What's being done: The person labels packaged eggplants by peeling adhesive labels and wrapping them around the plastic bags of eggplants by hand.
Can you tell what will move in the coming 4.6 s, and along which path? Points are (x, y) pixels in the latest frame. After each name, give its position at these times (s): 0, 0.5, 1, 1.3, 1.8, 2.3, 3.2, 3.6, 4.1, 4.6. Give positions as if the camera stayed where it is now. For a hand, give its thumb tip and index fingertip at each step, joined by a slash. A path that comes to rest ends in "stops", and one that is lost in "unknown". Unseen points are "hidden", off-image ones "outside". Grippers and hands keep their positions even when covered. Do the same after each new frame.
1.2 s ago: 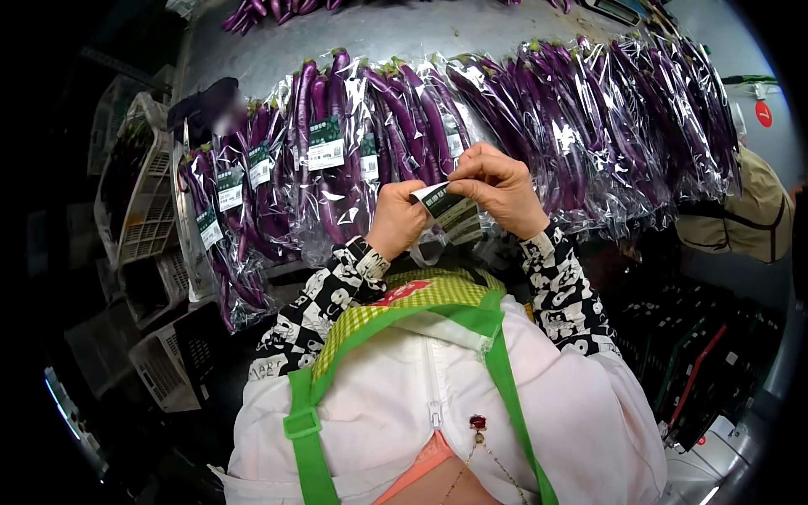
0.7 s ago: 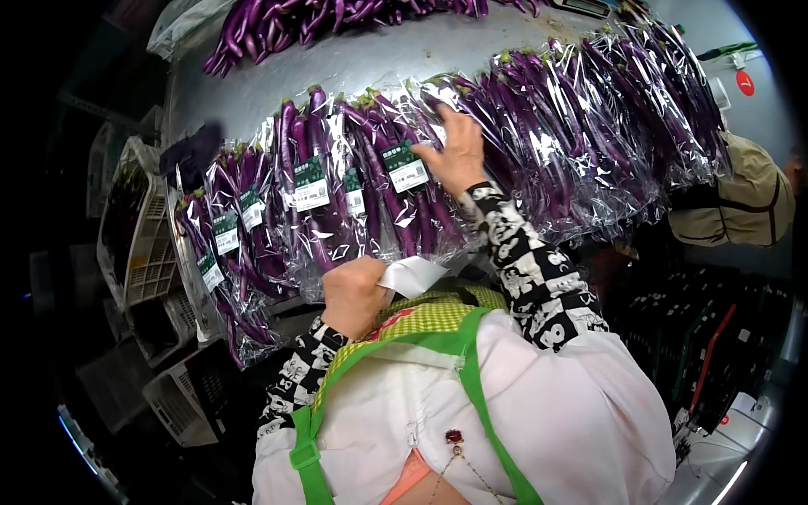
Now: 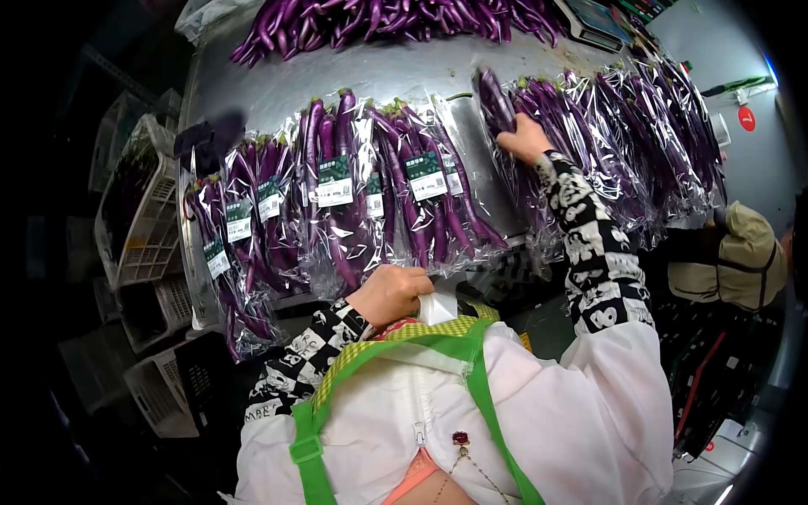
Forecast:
strip of labels on white backing: (437, 307) (428, 301) (411, 246) (399, 251) (403, 280) (421, 290) (521, 301) (614, 238) (615, 226) (513, 212)
green and white label: hidden hidden (420, 260) (409, 258) (404, 278) (404, 264) (419, 177) stops
clear bag of eggplants: (511, 145) (399, 169) stops
clear bag of eggplants: hidden hidden hidden hidden hidden hidden (616, 161) (639, 148) (674, 158) (550, 158)
left hand: (419, 299)/(428, 289) (432, 302)/(432, 290) (410, 221)/(410, 225) (387, 213)/(390, 214) (383, 259)/(392, 246) (390, 259)/(387, 258) (523, 290)/(529, 275) (614, 206)/(618, 201) (633, 156)/(636, 155) (542, 139)/(522, 120)
right hand: (501, 136)/(515, 125) (381, 228)/(388, 170) (423, 245)/(422, 198) (409, 255)/(406, 212) (402, 257)/(395, 236) (412, 239)/(410, 232) (540, 159)/(584, 129) (611, 165)/(620, 175) (700, 161)/(694, 169) (582, 166)/(583, 160)

